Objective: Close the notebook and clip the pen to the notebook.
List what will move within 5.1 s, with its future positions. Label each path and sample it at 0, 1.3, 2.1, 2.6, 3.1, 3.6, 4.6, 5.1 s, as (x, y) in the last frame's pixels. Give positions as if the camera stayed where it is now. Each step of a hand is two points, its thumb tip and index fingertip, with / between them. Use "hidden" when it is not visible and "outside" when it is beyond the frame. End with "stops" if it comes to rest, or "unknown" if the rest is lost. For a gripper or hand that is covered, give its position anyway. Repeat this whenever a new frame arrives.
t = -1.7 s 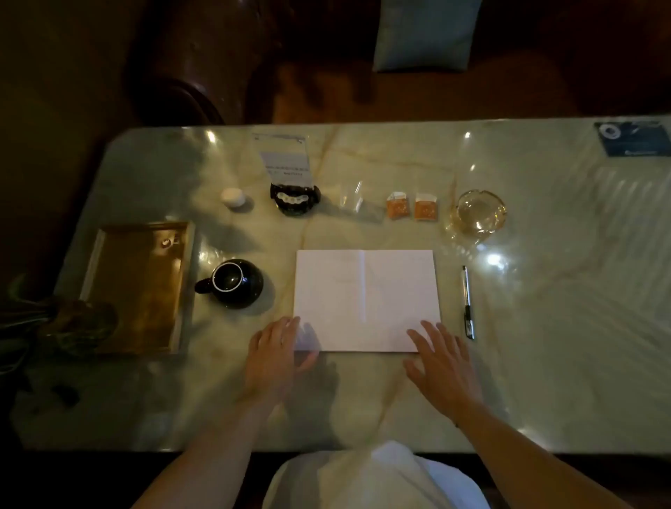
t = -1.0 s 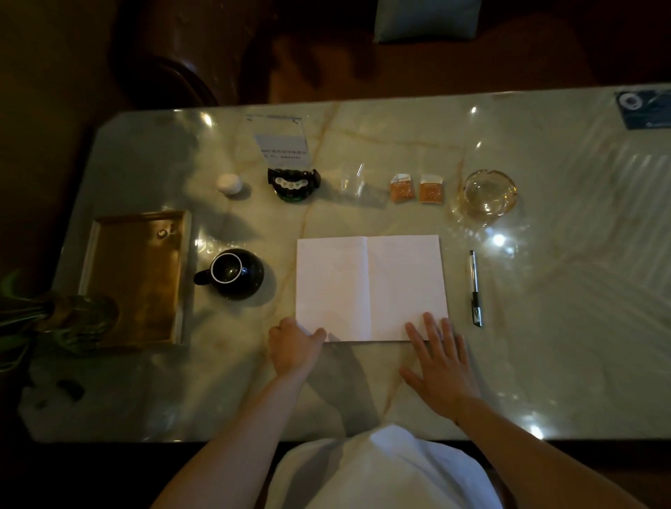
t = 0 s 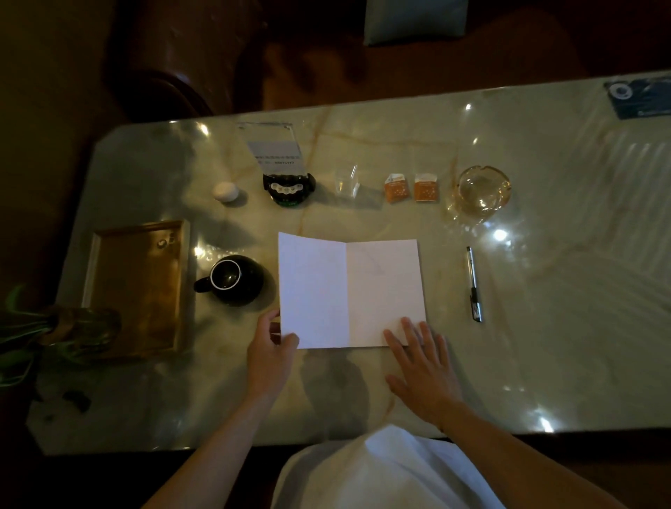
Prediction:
red and white notebook: (351, 293) (387, 293) (383, 296) (385, 297) (393, 304) stops
black and clear pen: (473, 283) (473, 283) (473, 285) (464, 276) (426, 203) (382, 238) (379, 247) (376, 247)
left hand: (296, 336)/(286, 310) (437, 326)/(420, 302) (376, 268)/(363, 232) (374, 273)/(364, 242) (380, 282)/(373, 249) (386, 282)/(378, 249) (387, 276)/(363, 247) (384, 279)/(372, 259)
right hand: (389, 375)/(391, 329) (448, 388)/(437, 343) (467, 270)/(481, 264) (458, 257)/(461, 250) (423, 186)/(432, 179) (379, 225)/(382, 208) (374, 237)/(376, 237) (375, 241)/(375, 243)

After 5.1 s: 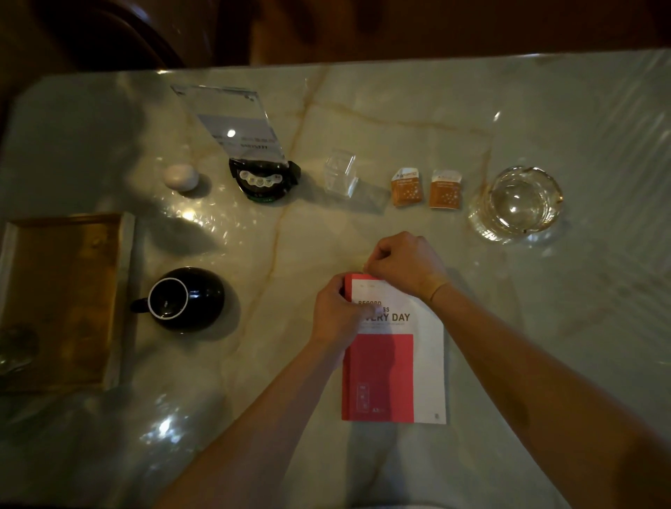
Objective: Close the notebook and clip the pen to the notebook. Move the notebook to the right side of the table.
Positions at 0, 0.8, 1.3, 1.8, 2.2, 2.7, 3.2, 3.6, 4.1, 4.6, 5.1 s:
red and white notebook: (394, 347) (397, 357) (463, 368) (616, 419) outside outside outside outside outside outside outside
black and clear pen: (373, 272) (368, 276) (452, 280) (667, 352) outside outside outside outside outside outside outside
left hand: (380, 315)/(366, 285) (380, 325)/(374, 299) (452, 392)/(427, 350) (620, 454)/(584, 401) outside outside outside outside outside outside outside
right hand: (371, 263)/(371, 267) (423, 352)/(423, 328) (502, 364)/(497, 332) outside/(663, 380) outside outside outside outside outside outside outside

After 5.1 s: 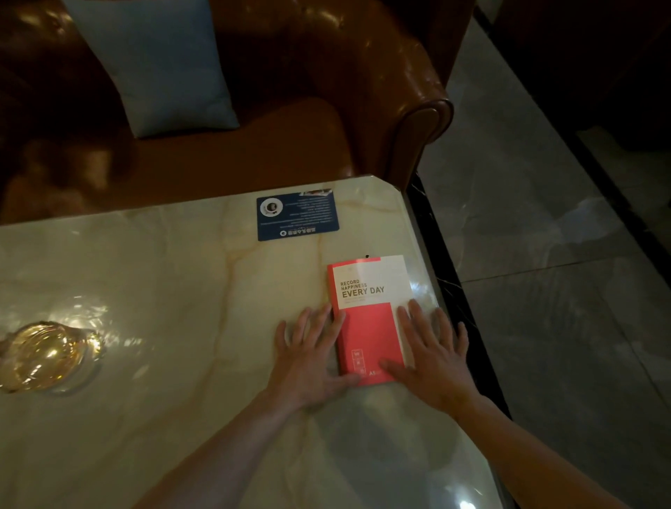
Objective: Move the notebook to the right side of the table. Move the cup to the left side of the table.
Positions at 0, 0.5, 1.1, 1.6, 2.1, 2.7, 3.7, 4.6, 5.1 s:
red and white notebook: (374, 318) (378, 290) (379, 292) (379, 292) (379, 292) (379, 292) hidden hidden hidden
black and clear pen: (367, 256) (372, 233) (368, 246) hidden hidden hidden hidden hidden hidden
left hand: (365, 373)/(340, 307) (370, 343)/(343, 280) (309, 427)/(282, 397) outside/(105, 499) outside outside outside outside outside
right hand: (381, 359)/(406, 305) (380, 328)/(403, 279) (362, 420)/(362, 386) outside/(214, 452) outside outside outside outside outside

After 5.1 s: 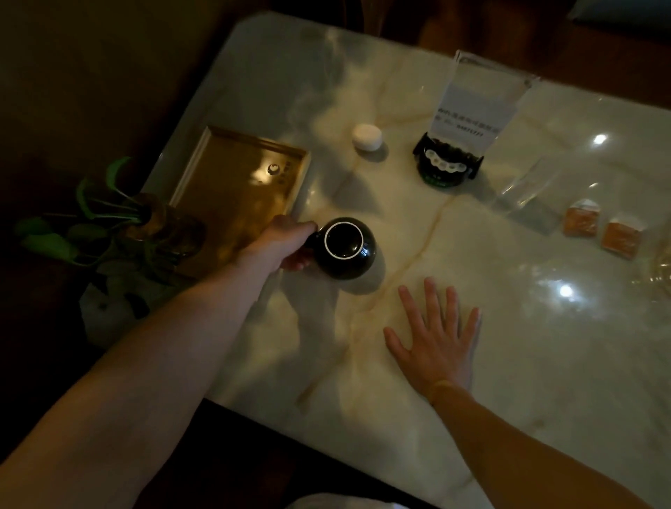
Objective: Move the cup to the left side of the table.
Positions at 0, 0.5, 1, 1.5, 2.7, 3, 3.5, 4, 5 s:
black cup with white inside: (344, 248) (350, 260) (361, 262) (367, 269) (365, 278) (366, 280) (373, 279) (296, 324) (232, 323)
left hand: (314, 229)/(313, 241) (313, 242)/(312, 246) (324, 260)/(323, 248) (325, 278)/(326, 262) (331, 280)/(334, 270) (328, 275)/(325, 281) (330, 273)/(322, 283) (244, 321)/(235, 330) (182, 314)/(178, 320)
right hand: (390, 328)/(411, 287) (391, 327)/(410, 287) (391, 326)/(413, 287) (392, 327)/(410, 293) (392, 330)/(410, 292) (391, 332)/(413, 288) (391, 328)/(416, 289) (341, 350)/(376, 329) (326, 364)/(365, 340)

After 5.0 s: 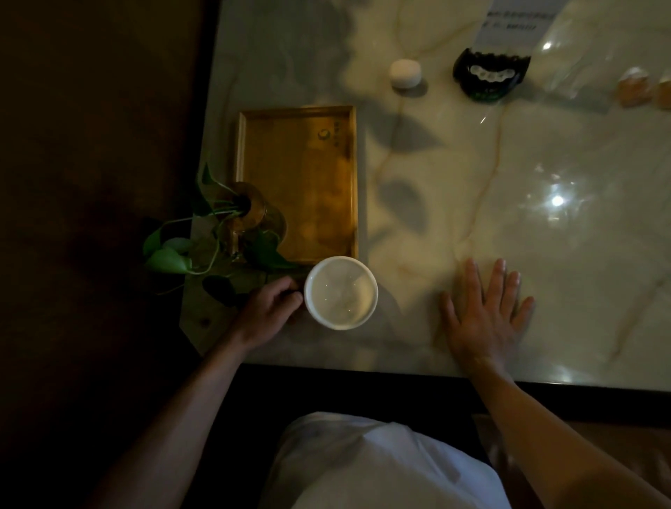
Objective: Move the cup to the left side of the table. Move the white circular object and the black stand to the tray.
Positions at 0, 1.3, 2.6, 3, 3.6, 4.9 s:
small white round object: (406, 73) (406, 73) (406, 73) (409, 72) (410, 75) (391, 124)
black stand with clear sign: (497, 58) (497, 58) (497, 58) (496, 63) (495, 66) (494, 93)
left hand: (304, 294)/(299, 303) (312, 293)/(306, 285) (414, 101)/(411, 65) (404, 93)/(405, 60) (409, 93)/(406, 63) (386, 142)/(386, 114)
right hand: (448, 298)/(474, 265) (454, 291)/(473, 264) (485, 114)/(535, 63) (479, 109)/(520, 65) (469, 104)/(507, 73) (468, 141)/(504, 102)

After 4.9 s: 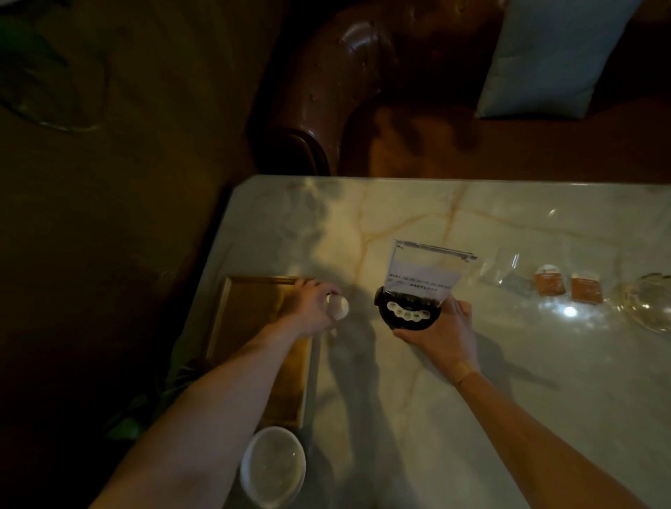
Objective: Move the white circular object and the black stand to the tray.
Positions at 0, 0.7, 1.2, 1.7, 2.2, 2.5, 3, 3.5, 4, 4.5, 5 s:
small white round object: (337, 306) (239, 294) (235, 295) (237, 300) (240, 298) (239, 297) (239, 297) (240, 292) stops
black stand with clear sign: (412, 297) (299, 299) (272, 297) (269, 296) (269, 296) (269, 295) (272, 295) (276, 290) stops
left hand: (331, 322)/(335, 296) (234, 306)/(245, 284) (234, 307)/(240, 280) (239, 312)/(240, 288) (239, 310)/(242, 284) (237, 310)/(240, 283) (238, 310)/(236, 286) (237, 304)/(238, 281) (238, 303)/(237, 277) (237, 308)/(228, 278) (290, 334)/(284, 318)
right hand: (393, 333)/(425, 299) (290, 332)/(319, 288) (270, 328)/(296, 289) (265, 319)/(293, 286) (267, 318)/(295, 286) (265, 318)/(298, 289) (274, 321)/(304, 284) (277, 313)/(309, 284) (277, 314)/(310, 281) (302, 317)/(323, 288) (370, 340)/(379, 321)

